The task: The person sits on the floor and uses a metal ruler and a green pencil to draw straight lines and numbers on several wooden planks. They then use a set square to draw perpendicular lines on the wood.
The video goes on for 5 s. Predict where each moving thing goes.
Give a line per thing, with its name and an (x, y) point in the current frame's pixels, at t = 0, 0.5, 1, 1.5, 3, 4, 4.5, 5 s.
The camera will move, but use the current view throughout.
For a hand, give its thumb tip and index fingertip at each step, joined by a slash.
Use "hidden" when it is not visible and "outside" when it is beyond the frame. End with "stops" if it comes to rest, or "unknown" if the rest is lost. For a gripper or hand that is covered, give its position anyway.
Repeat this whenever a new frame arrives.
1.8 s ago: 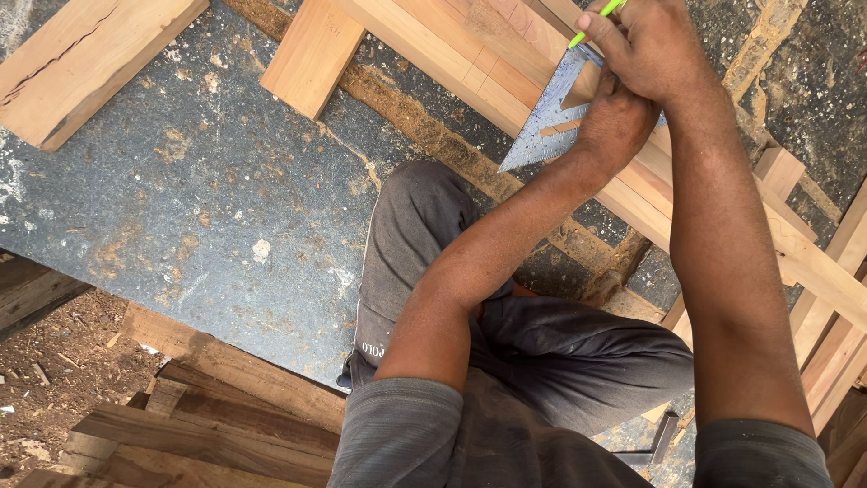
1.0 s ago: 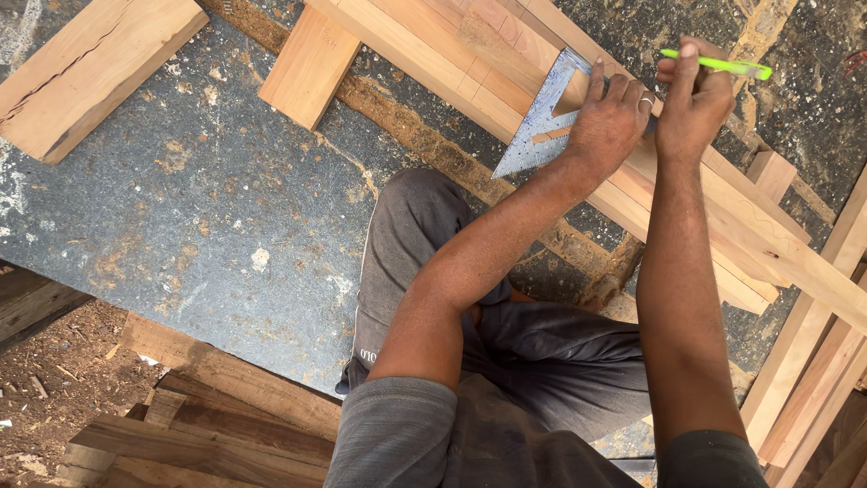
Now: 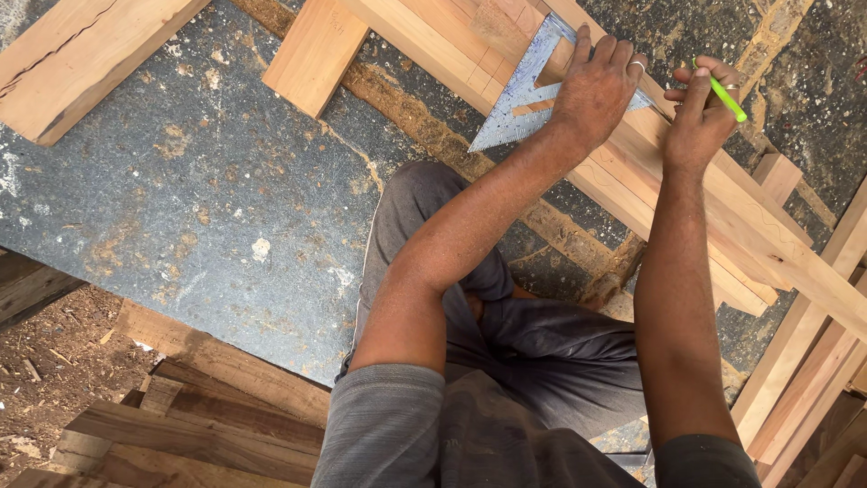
metal triangular set square: (534, 92) (532, 86) (530, 95) (533, 90) (504, 90) (502, 88) (504, 85) (498, 96)
green pencil: (722, 92) (721, 85) outside outside (691, 152) (695, 152) (712, 154) outside
left hand: (609, 92)/(626, 56) (609, 88)/(626, 57) (614, 84)/(625, 56) (612, 84)/(617, 64) (582, 132)/(596, 62) (585, 129)/(595, 64) (584, 127)/(595, 69) (577, 133)/(605, 59)
right hand: (706, 70)/(699, 61) (706, 66)/(704, 51) outside/(563, 9) outside (674, 132)/(675, 136) (678, 131)/(677, 135) (706, 124)/(693, 123) (552, 6)/(553, 4)

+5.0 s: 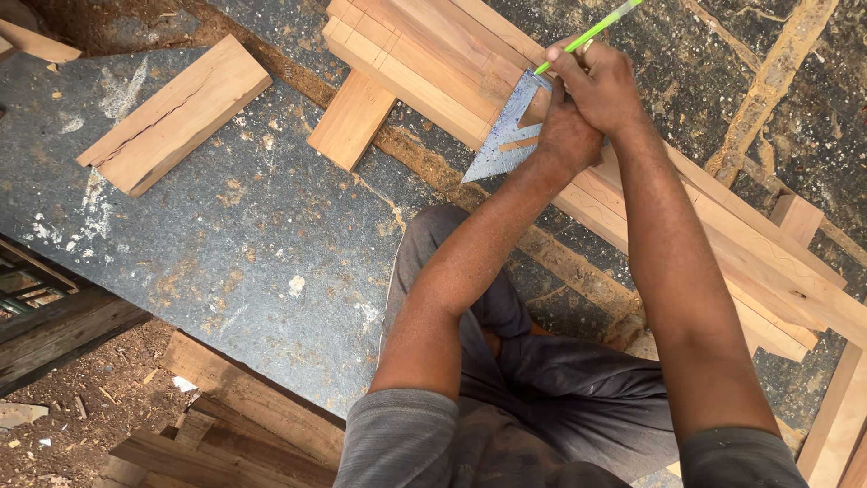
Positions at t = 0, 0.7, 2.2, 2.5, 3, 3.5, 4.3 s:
metal triangular set square: (515, 133) (515, 136) (436, 274) (453, 274) (436, 280) (484, 276) (522, 246)
green pencil: (589, 35) (568, 32) (693, 256) (702, 256) (731, 261) (720, 256) (746, 263)
long pale plank with dark knot: (725, 241) (725, 241) (679, 211) (692, 222) (691, 226) (673, 216) (697, 205)
long reddish wooden plank: hidden hidden (573, 130) (573, 130) (573, 130) (573, 130) (537, 157)
left hand: (588, 162)/(608, 96) (591, 161)/(603, 104) (385, 202)/(394, 226) (417, 198)/(421, 223) (413, 207)/(409, 220) (512, 212)/(485, 183) (551, 186)/(542, 148)
right hand: (551, 55)/(554, 54) (543, 45)/(549, 42) (670, 257)/(694, 251) (677, 253)/(703, 252) (684, 273)/(736, 251) (676, 268)/(726, 246) (692, 264)/(749, 249)

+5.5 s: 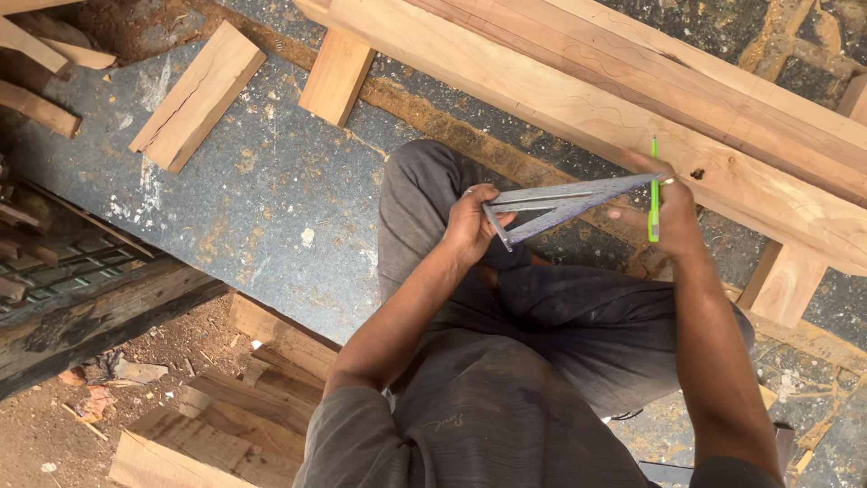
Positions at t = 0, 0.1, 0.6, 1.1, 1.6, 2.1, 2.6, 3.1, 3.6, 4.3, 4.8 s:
metal triangular set square: (555, 206) (585, 212) (578, 198) (541, 134) (519, 139) (518, 148) (530, 138) (610, 118) (629, 85) (521, 52) (527, 48)
green pencil: (654, 190) (621, 202) (621, 249) (770, 274) (843, 275) outside outside (835, 148) (690, 130) (598, 113) (606, 104)
left hand: (493, 191)/(495, 190) (519, 194)/(525, 197) (531, 222)/(549, 229) (524, 170)/(522, 168) (499, 166)/(499, 167) (504, 172)/(501, 173) (514, 165)/(511, 166) (586, 142)/(591, 156) (628, 134)/(635, 160) (512, 88)/(529, 107) (511, 85)/(533, 101)
right hand: (608, 211)/(635, 156) (586, 217)/(600, 172) (586, 219)/(578, 221) (750, 253)/(739, 236) (816, 257)/(811, 250) outside unknown

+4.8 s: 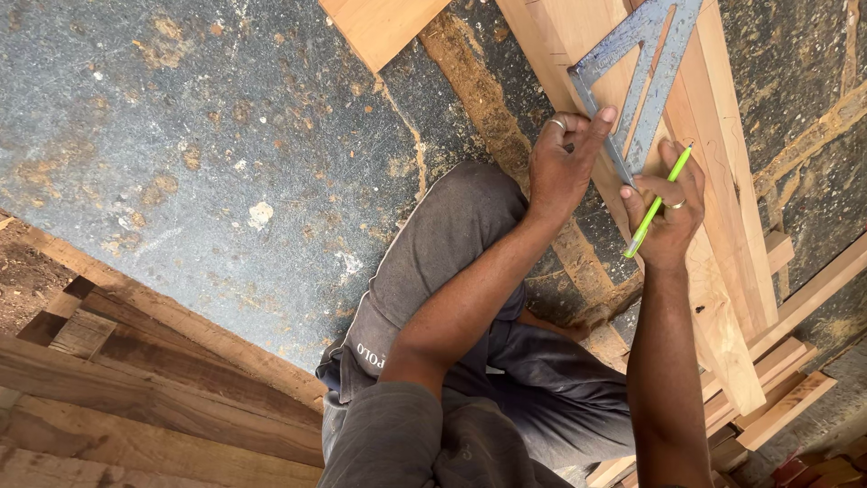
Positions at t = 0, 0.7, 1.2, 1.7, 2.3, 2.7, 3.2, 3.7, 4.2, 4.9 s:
metal triangular set square: (637, 79) (629, 82) (610, 111) (605, 113) (624, 84) (623, 81) (623, 79) (619, 78) (610, 89) (604, 106)
green pencil: (658, 201) (716, 163) (674, 39) (684, 37) (696, 95) (692, 105) (693, 106) (692, 104) (712, 58) (655, 27)
left hand: (612, 118)/(594, 136) (606, 115)/(577, 102) (602, 123)/(579, 114) (599, 123)/(577, 114) (601, 119)/(577, 109) (600, 112)/(582, 105) (598, 111)/(585, 107) (596, 109)/(582, 106) (597, 118)/(582, 115) (597, 120)/(582, 118)
right hand: (620, 185)/(639, 181) (694, 141)/(677, 120) (602, 59)/(602, 57) (606, 60)/(605, 57) (684, 49)/(691, 40) (659, 75)/(687, 68) (656, 70)/(689, 70) (657, 71)/(689, 70) (653, 58)/(626, 53) (607, 48)/(609, 46)

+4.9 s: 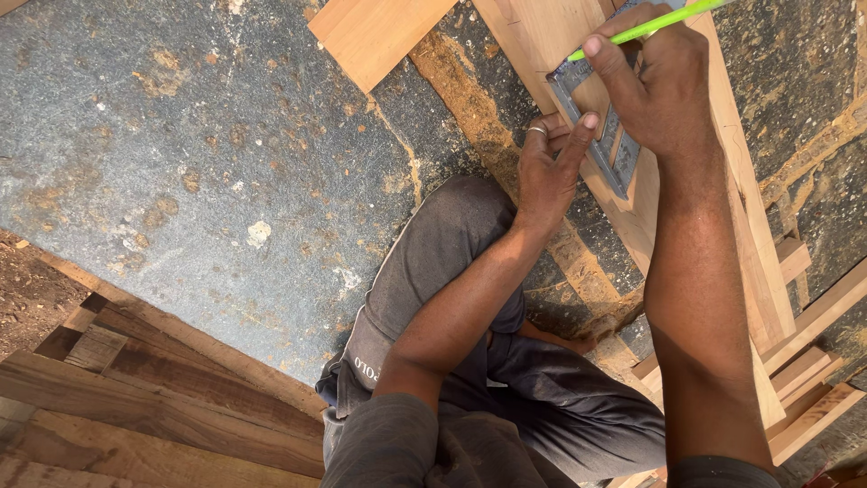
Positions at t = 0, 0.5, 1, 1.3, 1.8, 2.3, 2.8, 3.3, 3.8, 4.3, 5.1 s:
metal triangular set square: (599, 108) (599, 101) (583, 116) (609, 76) (610, 56) (607, 59) (607, 56) (589, 94) (588, 90) (590, 72) (595, 55)
green pencil: (648, 27) (646, 12) (632, 57) (752, 40) (681, 120) (681, 117) (721, 108) (635, 1) outside outside (656, 98)
left hand: (591, 123)/(577, 119) (586, 122)/(574, 120) (581, 123)/(568, 120) (584, 119)/(567, 114) (584, 103)/(564, 97) (577, 96)/(565, 96) (579, 96)/(566, 99) (578, 105)/(567, 110) (576, 102)/(565, 108) (572, 101)/(560, 108) (564, 100)/(553, 98)
right hand: (597, 50)/(600, 48) (606, 36)/(607, 30) (585, 43)/(596, 48) (701, 15)/(692, 10) (652, 76)/(652, 63) (649, 68)/(644, 76) (696, 75)/(697, 34) (582, 14)/(583, 14) (587, 14)/(590, 12) outside (626, 75)/(641, 62)

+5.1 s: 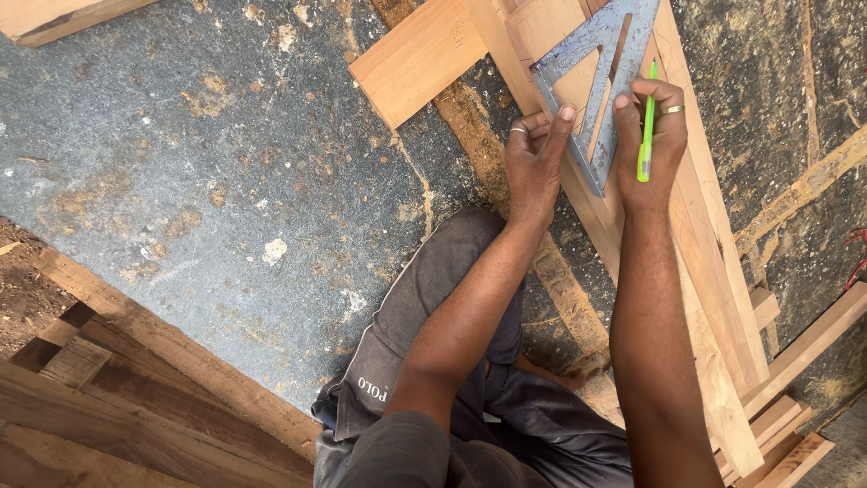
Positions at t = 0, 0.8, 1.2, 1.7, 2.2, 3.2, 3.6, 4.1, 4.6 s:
metal triangular set square: (596, 81) (599, 76) (592, 107) (580, 112) (583, 100) (592, 159) (608, 166) (705, 248) (661, 245)
green pencil: (648, 122) (683, 121) (658, 23) (647, 35) (632, 13) (710, 389) (624, 340) (626, 281) (647, 306)
long pale plank with dark knot: (684, 305) (684, 305) (684, 305) (684, 305) (684, 305) (684, 305) (604, 292) (560, 212) (603, 217)
left hand: (568, 117)/(554, 119) (575, 115)/(558, 122) (581, 120)/(564, 129) (574, 124)/(560, 131) (571, 126)/(557, 130) (568, 189)/(546, 200) (578, 215)/(550, 195) (646, 276)/(667, 276) (621, 256)/(641, 257)
right hand: (622, 101)/(636, 91) (662, 86)/(667, 64) (599, 31)/(588, 33) (607, 30)/(609, 31) (630, 8)/(631, 20) (710, 371)/(708, 363) (602, 341)/(631, 322) (603, 288)/(642, 265) (645, 297)/(659, 295)

